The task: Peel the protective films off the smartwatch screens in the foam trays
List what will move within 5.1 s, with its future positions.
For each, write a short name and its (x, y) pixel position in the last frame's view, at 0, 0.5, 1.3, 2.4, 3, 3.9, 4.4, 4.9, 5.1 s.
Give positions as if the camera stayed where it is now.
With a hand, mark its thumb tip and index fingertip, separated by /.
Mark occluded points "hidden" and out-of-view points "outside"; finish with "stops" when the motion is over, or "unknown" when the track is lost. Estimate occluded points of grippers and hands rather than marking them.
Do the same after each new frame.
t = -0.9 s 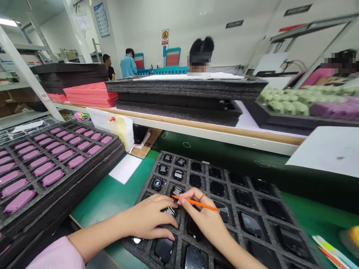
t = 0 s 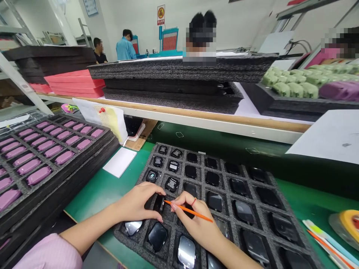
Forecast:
orange plastic stick: (189, 211) (201, 198) (189, 177) (170, 167) (167, 166) (174, 158) (172, 162) (182, 156) (192, 158)
black smartwatch: (152, 176) hidden hidden (144, 174) (146, 173) (152, 177) stops
left hand: (164, 224)/(164, 195) (173, 196)/(175, 186) (172, 195)/(170, 185) (150, 184)/(150, 175) (153, 187)/(152, 161) (159, 169)/(159, 163) (159, 170)/(155, 158) (161, 168)/(159, 159) (174, 175)/(175, 169)
right hand: (172, 204)/(175, 210) (184, 190)/(184, 194) (176, 174)/(175, 179) (157, 165)/(158, 169) (153, 165)/(155, 170) (163, 156)/(163, 158) (161, 158)/(162, 160) (169, 152)/(169, 155) (181, 151)/(180, 153)

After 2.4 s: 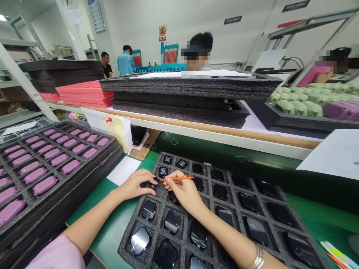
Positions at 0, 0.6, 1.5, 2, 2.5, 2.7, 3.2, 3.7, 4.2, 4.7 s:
orange plastic stick: (177, 179) (174, 178) (181, 169) (179, 173) (188, 167) (197, 169) (197, 168) (193, 168) (199, 165) (196, 167)
black smartwatch: (150, 185) (153, 184) (158, 189) stops
left hand: (156, 195)/(156, 186) (159, 199)/(158, 171) (165, 180)/(165, 173) (165, 180)/(161, 168) (167, 179)/(165, 169) (181, 187)/(182, 180) (181, 186)/(180, 177) (181, 183)/(179, 168) (188, 163)/(183, 159) (185, 162)/(182, 156)
right hand: (164, 176)/(165, 180) (160, 175)/(161, 181) (169, 166)/(168, 167) (167, 168)/(167, 170) (176, 162)/(175, 165) (187, 161)/(186, 163) (187, 162)/(185, 167) (183, 164)/(182, 168) (191, 158)/(190, 160) (188, 160)/(188, 162)

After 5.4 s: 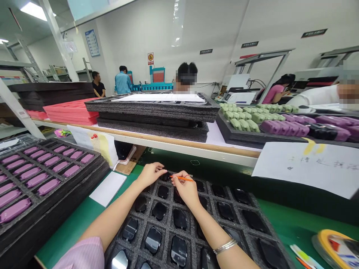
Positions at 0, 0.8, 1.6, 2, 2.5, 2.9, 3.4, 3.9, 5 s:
orange plastic stick: (182, 179) (166, 178) (164, 177) (226, 210) outside stops
dark foam tray of black smartwatches: (192, 222) (192, 222) (192, 222) (192, 222) (192, 222) (192, 222) (195, 230) (189, 214) (187, 236)
black smartwatch: (119, 262) (119, 262) (119, 262) (119, 262) (119, 262) (119, 262) (119, 262) (119, 232) (160, 234)
left hand: (165, 171)/(163, 168) (156, 173)/(155, 169) (156, 173)/(154, 170) (156, 177)/(155, 171) unknown
right hand: (172, 173)/(172, 176) (158, 173)/(159, 174) (156, 174)/(157, 175) (215, 206)/(222, 221) unknown

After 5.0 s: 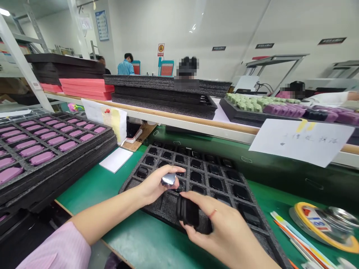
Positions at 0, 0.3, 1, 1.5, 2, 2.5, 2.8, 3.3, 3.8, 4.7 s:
stack of black smartwatches: (188, 211) (186, 201) (192, 210) (191, 212) (191, 213) (185, 212) (186, 213) (185, 215) (188, 215) (191, 213)
left hand: (180, 164)/(178, 174) (184, 177)/(188, 197) (183, 187)/(199, 202) (199, 239)/(200, 211) (198, 238)/(201, 215) (203, 245)/(202, 218) (197, 236)/(199, 207) (197, 237)/(201, 211) (199, 243)/(199, 191) (193, 213)/(194, 203)
right hand: (189, 215)/(180, 192) (189, 203)/(182, 184) (177, 213)/(186, 179) (178, 220)/(183, 184) (176, 222)/(181, 189) (178, 220)/(186, 184) (177, 223)/(178, 187) (179, 230)/(179, 187) (170, 222)/(188, 175) (176, 215)/(195, 175)

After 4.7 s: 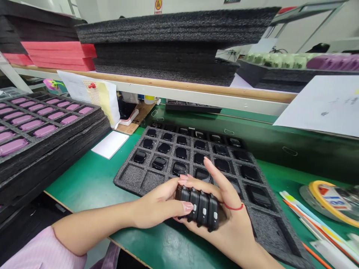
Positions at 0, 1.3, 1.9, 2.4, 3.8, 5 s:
stack of black smartwatches: (198, 207) (190, 206) (189, 211) (188, 210) (181, 200) (178, 199)
clear protective film: hidden hidden hidden hidden (219, 183) (190, 196)
left hand: (202, 209)/(200, 192) (212, 231)/(207, 209) (204, 231)/(207, 199) (202, 225)/(210, 195) (179, 189)/(202, 193) (182, 192)/(194, 191)
right hand: (179, 208)/(204, 161) (175, 213)/(195, 170) (210, 174)/(185, 165) (188, 215)/(181, 168) (236, 184)/(233, 192) (191, 222)/(187, 198)

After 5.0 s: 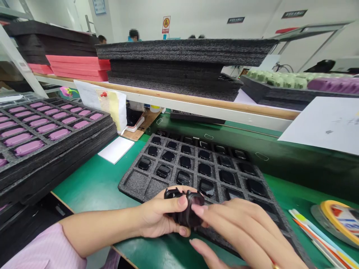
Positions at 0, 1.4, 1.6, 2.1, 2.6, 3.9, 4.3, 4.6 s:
clear protective film: hidden hidden hidden (190, 203) (202, 199) hidden (191, 209) hidden
left hand: (188, 200)/(200, 201) (185, 181)/(196, 206) (182, 180)/(187, 206) (186, 181)/(198, 212) (185, 180)/(198, 204) (183, 182)/(203, 205) (186, 189)/(195, 206) (187, 186)/(189, 203)
right hand: (197, 232)/(193, 206) (203, 233)/(205, 213) (189, 209)/(188, 211) (192, 210)/(194, 212) (212, 193)/(211, 201) unknown

